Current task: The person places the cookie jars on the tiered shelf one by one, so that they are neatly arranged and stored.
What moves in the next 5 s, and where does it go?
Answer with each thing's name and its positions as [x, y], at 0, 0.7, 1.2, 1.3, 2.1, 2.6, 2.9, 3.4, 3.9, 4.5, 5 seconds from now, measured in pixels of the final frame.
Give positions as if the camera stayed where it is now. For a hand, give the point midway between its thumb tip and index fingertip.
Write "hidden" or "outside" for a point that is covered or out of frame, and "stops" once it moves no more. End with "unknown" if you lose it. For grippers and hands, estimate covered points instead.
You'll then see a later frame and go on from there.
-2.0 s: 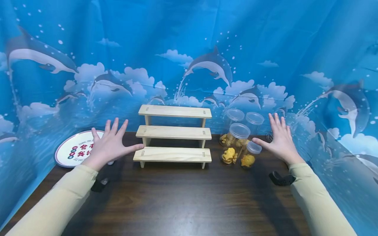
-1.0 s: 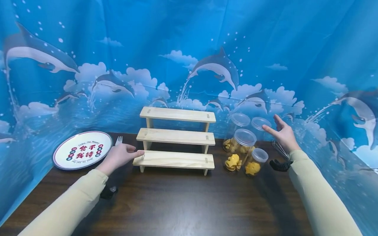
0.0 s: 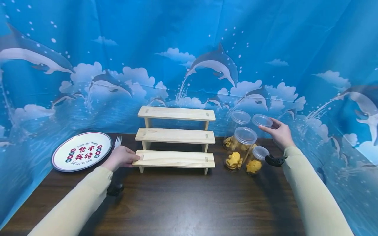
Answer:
tall clear jar with yellow and brown cookies: [257, 132] [265, 131] [272, 122] [274, 121] [264, 94] [228, 87] [210, 88] [184, 91] [170, 91] stops
right hand: [262, 122] [272, 118] [282, 106] [286, 103] [278, 71] [238, 64] [216, 65] [186, 69] [170, 70] [169, 69] [191, 73]

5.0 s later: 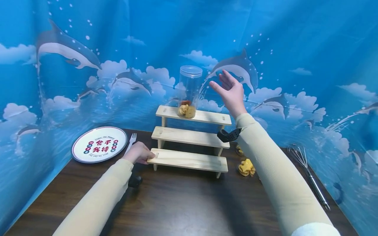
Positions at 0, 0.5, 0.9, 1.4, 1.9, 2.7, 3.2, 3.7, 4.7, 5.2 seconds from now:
tall clear jar with golden cookies: [245, 143] [245, 143] [245, 143] [245, 143] [245, 143] [253, 134] [253, 134] [265, 132] [263, 114] [250, 104]
right hand: [214, 76] [243, 89] [264, 98] [272, 116] [267, 122] [258, 122] [257, 123] [268, 117] [267, 95] [254, 83]

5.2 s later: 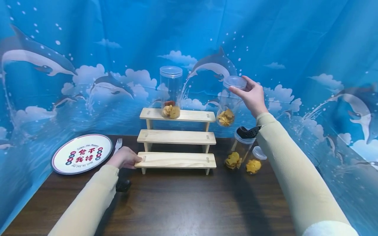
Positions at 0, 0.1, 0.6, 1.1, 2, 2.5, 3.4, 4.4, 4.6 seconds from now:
tall clear jar with golden cookies: [230, 101] [228, 101] [219, 96] [203, 94] [198, 95] stops
right hand: [234, 80] [231, 79] [223, 74] [205, 73] [204, 74] [224, 88] [244, 118] [242, 134] [242, 134]

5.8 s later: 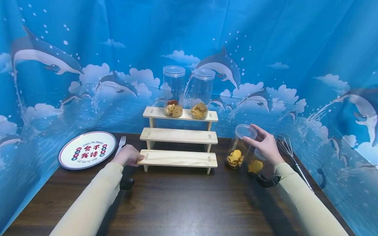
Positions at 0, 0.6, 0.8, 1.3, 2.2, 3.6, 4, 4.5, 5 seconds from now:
clear jar with bright yellow cookies: [240, 146] [241, 140] [240, 135] [230, 128] [200, 117] [174, 116] stops
right hand: [244, 131] [245, 122] [246, 118] [236, 109] [203, 97] [172, 95] [178, 97] [198, 107] [226, 120]

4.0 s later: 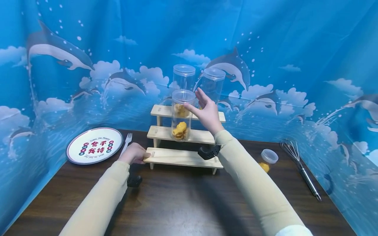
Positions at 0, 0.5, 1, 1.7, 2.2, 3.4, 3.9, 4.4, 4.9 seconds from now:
small clear cookie jar: [267, 161] [267, 161] [267, 161] [267, 161] [267, 161] [271, 162] [266, 155] [255, 143] [239, 130]
right hand: [188, 96] [208, 107] [236, 121] [265, 141] [271, 154] [267, 156] [263, 150] [252, 137] [236, 124]

